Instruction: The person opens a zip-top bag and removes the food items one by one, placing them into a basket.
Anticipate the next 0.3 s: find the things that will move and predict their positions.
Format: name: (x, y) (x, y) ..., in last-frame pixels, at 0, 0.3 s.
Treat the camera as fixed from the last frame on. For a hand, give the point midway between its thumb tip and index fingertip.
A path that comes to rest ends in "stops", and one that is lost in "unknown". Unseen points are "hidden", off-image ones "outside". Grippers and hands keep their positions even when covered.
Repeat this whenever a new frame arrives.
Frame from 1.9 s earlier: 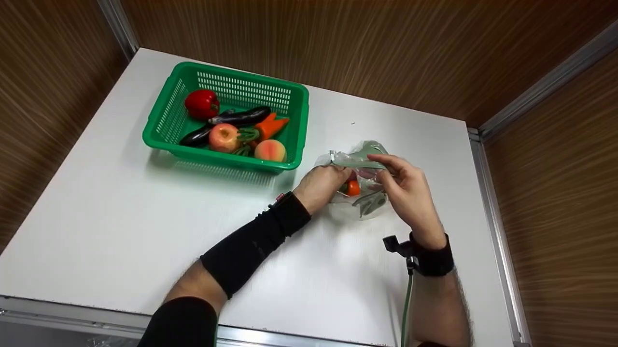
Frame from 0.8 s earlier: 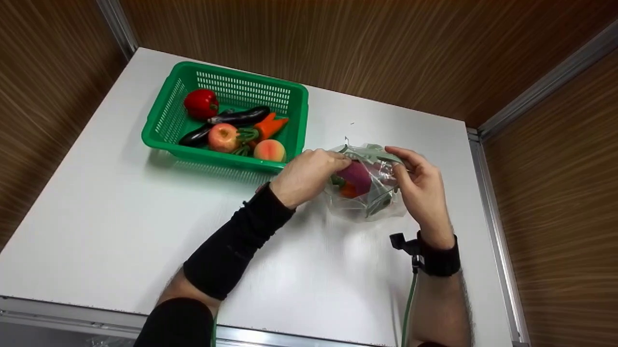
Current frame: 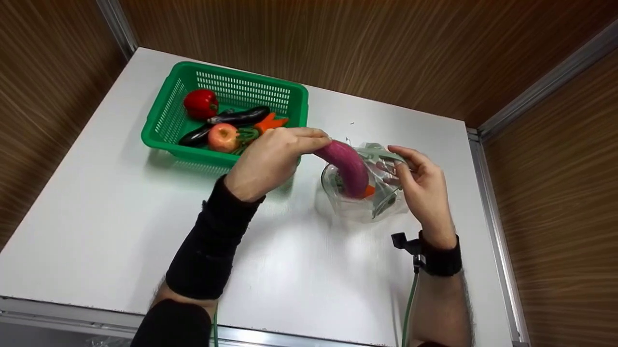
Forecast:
purple sweet potato: (348, 162) (335, 142)
left hand: (324, 144) (308, 130)

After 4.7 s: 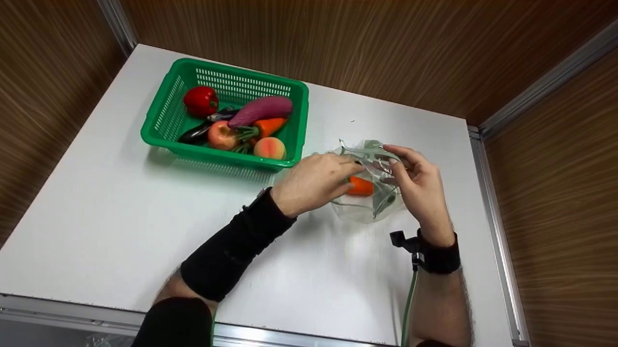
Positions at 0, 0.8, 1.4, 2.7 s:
left hand: (364, 177) (358, 186) (345, 181) unknown
right hand: (393, 152) (381, 158) (376, 162) unknown

